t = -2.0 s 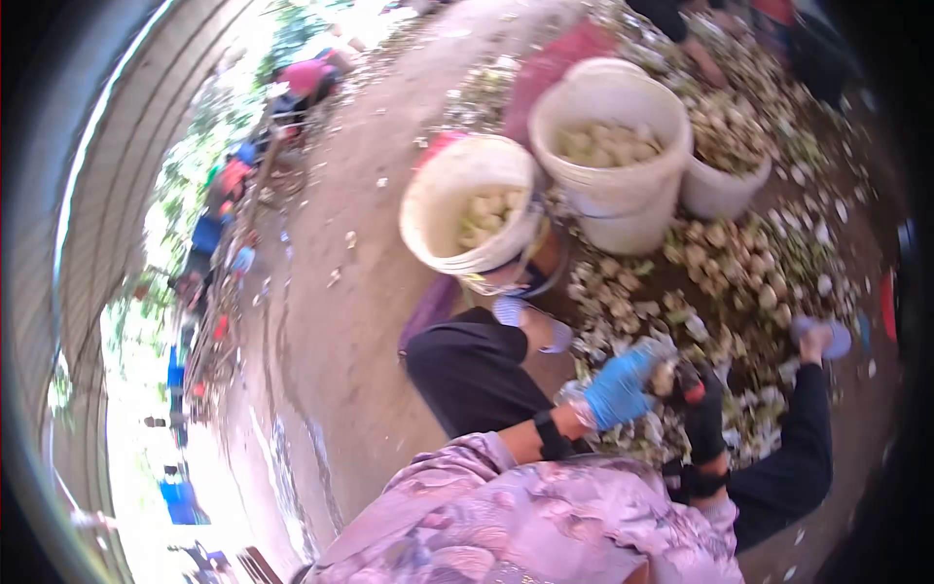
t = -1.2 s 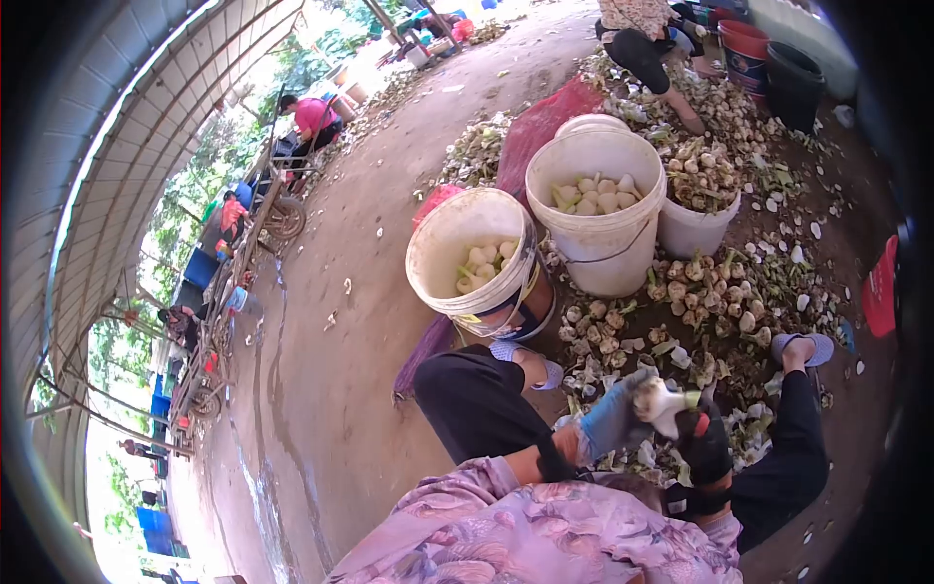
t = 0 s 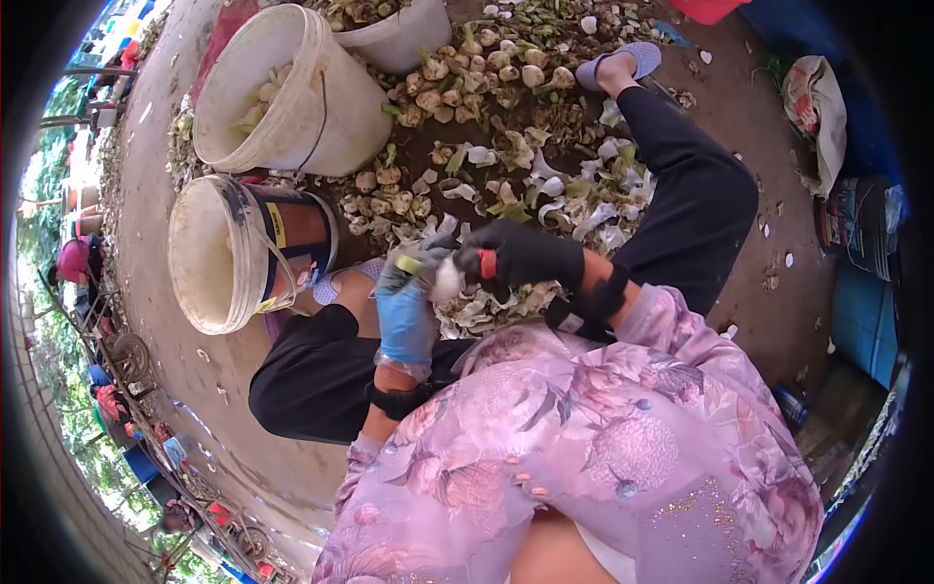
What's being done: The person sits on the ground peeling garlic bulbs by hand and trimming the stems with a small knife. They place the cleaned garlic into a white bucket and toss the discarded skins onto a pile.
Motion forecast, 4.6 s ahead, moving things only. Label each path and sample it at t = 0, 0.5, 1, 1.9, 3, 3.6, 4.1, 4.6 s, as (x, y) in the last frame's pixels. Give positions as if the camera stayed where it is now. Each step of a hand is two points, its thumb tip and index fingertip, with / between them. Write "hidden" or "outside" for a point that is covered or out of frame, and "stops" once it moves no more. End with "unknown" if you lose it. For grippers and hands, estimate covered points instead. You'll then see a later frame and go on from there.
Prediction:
small knife with red handle: (486, 263) (451, 281) (494, 251) (507, 179) (520, 254) (505, 244) (491, 276) (476, 310)
garlic bulb with stem: (442, 279) (417, 265) (212, 256) hidden hidden hidden hidden hidden
garlic bulb with stem: hidden hidden hidden hidden (451, 259) (440, 255) (394, 261) (425, 273)
left hand: (416, 262)/(425, 256) (399, 248)/(410, 237) (224, 249)/(234, 216) (457, 184)/(447, 170) (463, 267)/(453, 235) (465, 262)/(429, 249) (412, 254)/(404, 246) (393, 249)/(409, 239)
right hand: (478, 275)/(483, 271) (451, 272)/(450, 266) (489, 249)/(486, 240) (495, 178)/(492, 176) (488, 249)/(471, 240) (490, 297)/(473, 270) (546, 218)/(538, 199) (462, 298)/(462, 279)

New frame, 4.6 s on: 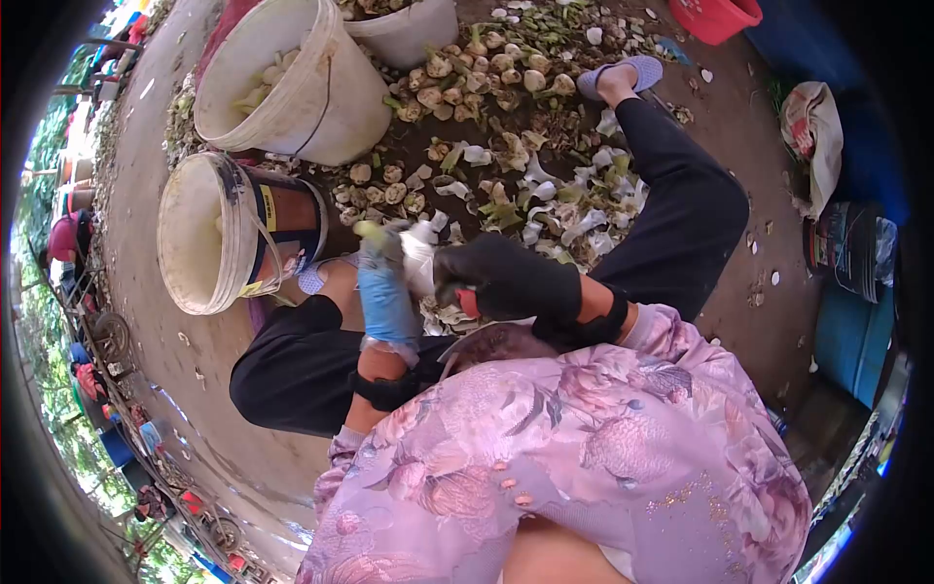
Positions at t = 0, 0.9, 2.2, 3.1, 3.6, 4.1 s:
small knife with red handle: (466, 299) hidden hidden (497, 245) (491, 207) (486, 220)
garlic bulb with stem: (416, 260) hidden (413, 266) (187, 202) hidden hidden
garlic bulb with stem: hidden hidden hidden hidden (362, 163) (452, 224)
left hand: (386, 233)/(402, 226) (643, 191)/(639, 196) (360, 244)/(398, 225) (271, 173)/(280, 167) (365, 168)/(357, 157) (484, 237)/(448, 201)
right hand: (452, 286)/(453, 267) (570, 252)/(569, 259) (506, 244)/(511, 238) (490, 240)/(481, 228) (476, 203)/(473, 200) (467, 221)/(472, 203)

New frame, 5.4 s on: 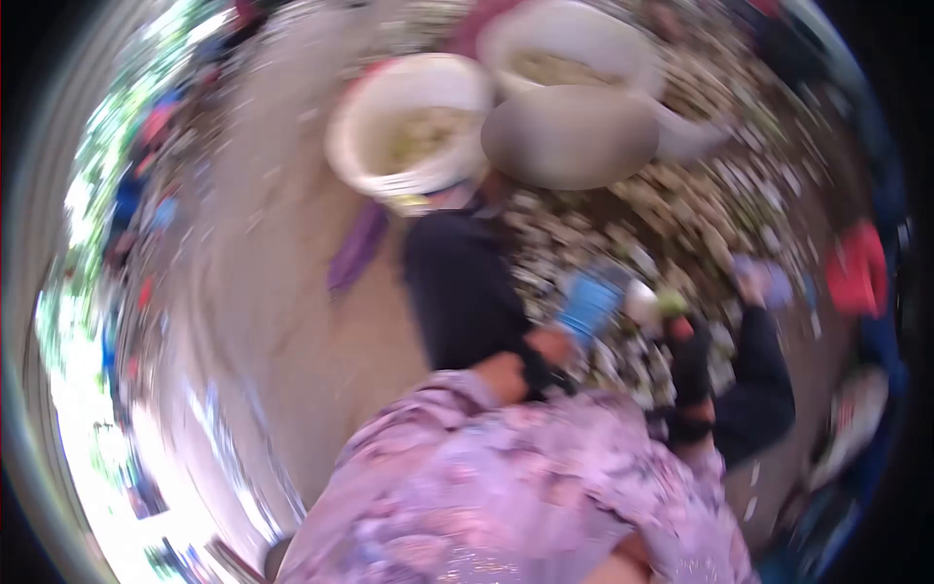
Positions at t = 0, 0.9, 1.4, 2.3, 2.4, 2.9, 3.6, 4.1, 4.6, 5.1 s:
small knife with red handle: (679, 327) (677, 348) (647, 355) (649, 330) (669, 318) (684, 324) (686, 349) (694, 337) (678, 342) (649, 341)
garlic bulb with stem: (641, 304) (661, 319) (663, 311) hidden hidden hidden hidden hidden hidden hidden
garlic bulb with stem: hidden hidden hidden (620, 233) (625, 242) (650, 299) (651, 326) (649, 309) (644, 310) (651, 319)
left hand: (618, 293)/(625, 280) (664, 302)/(668, 294) (662, 278)/(669, 284) (625, 226)/(616, 220) (627, 235)/(621, 236) (659, 296)/(640, 283) (665, 354)/(655, 317) (643, 273)/(659, 299) (645, 276)/(652, 283) (656, 285)/(662, 295)
right hand: (672, 318)/(664, 313) (668, 340)/(669, 329) (641, 354)/(650, 359) (648, 315)/(645, 318) (666, 308)/(665, 302) (674, 304)/(659, 299) (679, 329)/(670, 322) (683, 325)/(672, 318) (682, 326)/(696, 312) (645, 332)/(655, 324)

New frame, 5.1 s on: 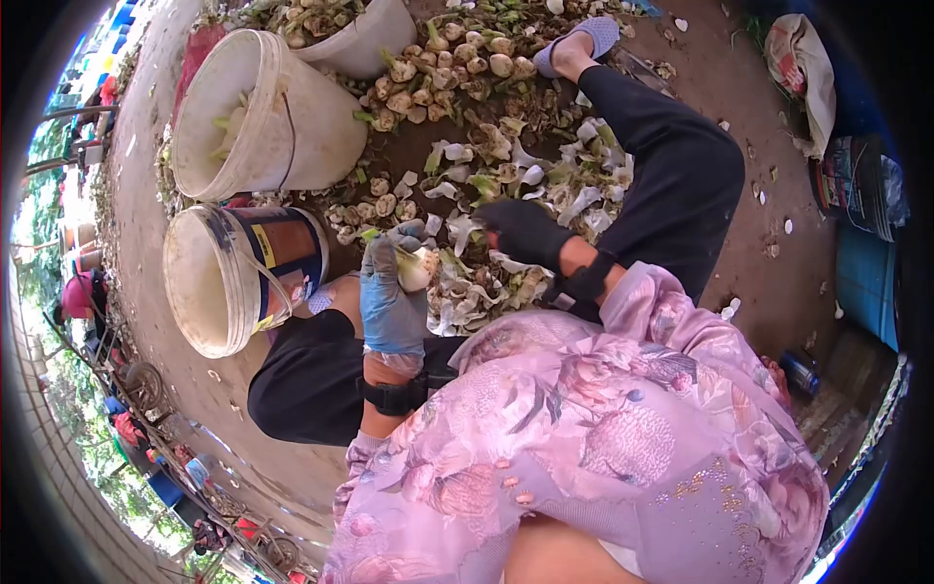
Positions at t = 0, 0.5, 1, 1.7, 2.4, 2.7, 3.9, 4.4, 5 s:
small knife with red handle: (490, 238) (454, 276) (468, 264) (459, 277) (436, 284) (458, 277) (526, 186) (468, 298) (479, 230)
garlic bulb with stem: (414, 269) (417, 250) (428, 248) (420, 253) (405, 282) (414, 296) (424, 274) (429, 289) (454, 272)
left hand: (379, 245)/(407, 233) (404, 240)/(410, 231) (407, 244)/(402, 233) (408, 259)/(393, 246) (367, 278)/(375, 233) (343, 254)/(413, 238) (411, 258)/(435, 271) (421, 284)/(434, 274) (459, 284)/(443, 261)
right hand: (477, 237)/(480, 219) (451, 269)/(459, 259) (449, 262)/(464, 242) (445, 272)/(458, 255) (409, 283)/(417, 263) (427, 284)/(417, 273) (513, 185)/(510, 165) (468, 293)/(456, 274) (477, 229)/(470, 225)

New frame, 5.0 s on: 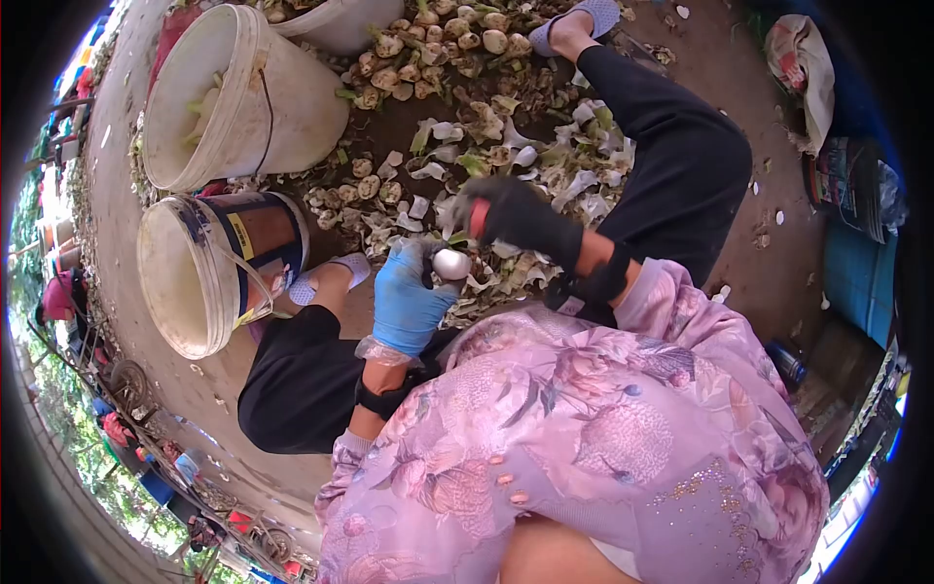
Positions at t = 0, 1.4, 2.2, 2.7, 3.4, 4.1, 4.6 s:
small knife with red handle: (477, 218) (492, 170) (444, 202) (477, 257) (504, 198) (485, 247) (457, 259)
garlic bulb with stem: hidden (369, 200) (421, 219) (429, 276) (416, 288) (408, 297) (412, 253)
left hand: (456, 277)/(439, 253) (378, 206)/(357, 195) (445, 230)/(417, 196) (460, 292)/(422, 235) (384, 283)/(392, 246) (384, 278)/(395, 254) (387, 236)/(406, 224)
right hand: (475, 217)/(467, 212) (473, 157)/(451, 172) (418, 198)/(425, 200) (451, 254)/(438, 243) (502, 194)/(492, 180) (481, 258)/(489, 253) (441, 255)/(450, 249)

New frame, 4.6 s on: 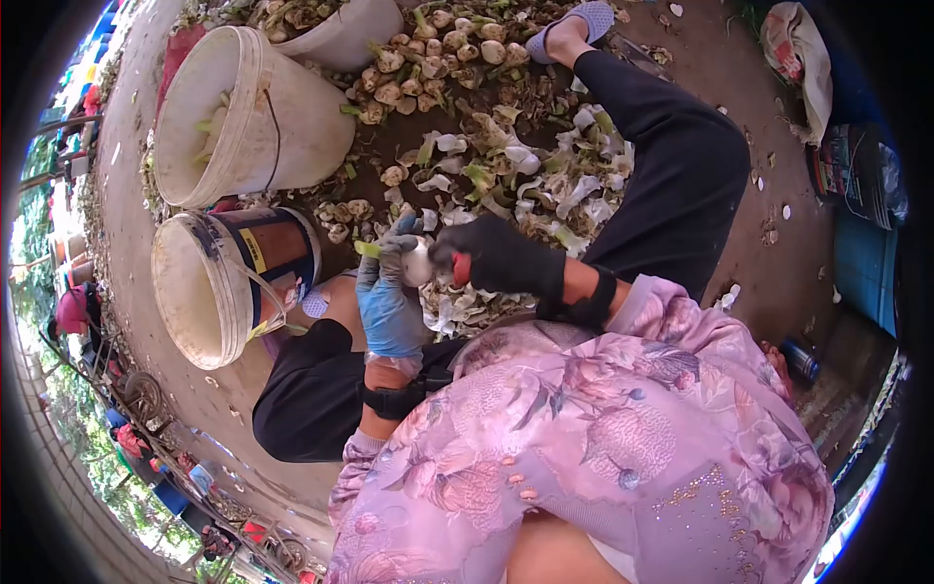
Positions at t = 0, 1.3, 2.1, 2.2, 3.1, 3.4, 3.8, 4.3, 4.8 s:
small knife with red handle: (460, 267) (464, 219) (477, 273) (481, 274) (482, 280) (454, 295) (504, 222) (490, 234) (483, 286)
garlic bulb with stem: hidden (440, 210) (421, 297) (423, 299) (412, 282) (415, 287) (422, 294) (430, 315) (447, 315)
left hand: (391, 247)/(409, 235) (417, 192)/(432, 195) (458, 295)/(397, 263) (458, 299)/(397, 266) (374, 273)/(415, 269) (382, 272)/(427, 278) (395, 274)/(423, 284) (419, 311)/(441, 292) (451, 334)/(458, 305)
right hand: (444, 264)/(453, 258) (453, 214)/(446, 187) (451, 282)/(439, 272) (453, 281)/(439, 277) (447, 280)/(451, 250) (441, 297)/(455, 279) (496, 227)/(495, 216) (486, 238)/(483, 226) (479, 296)/(473, 281)

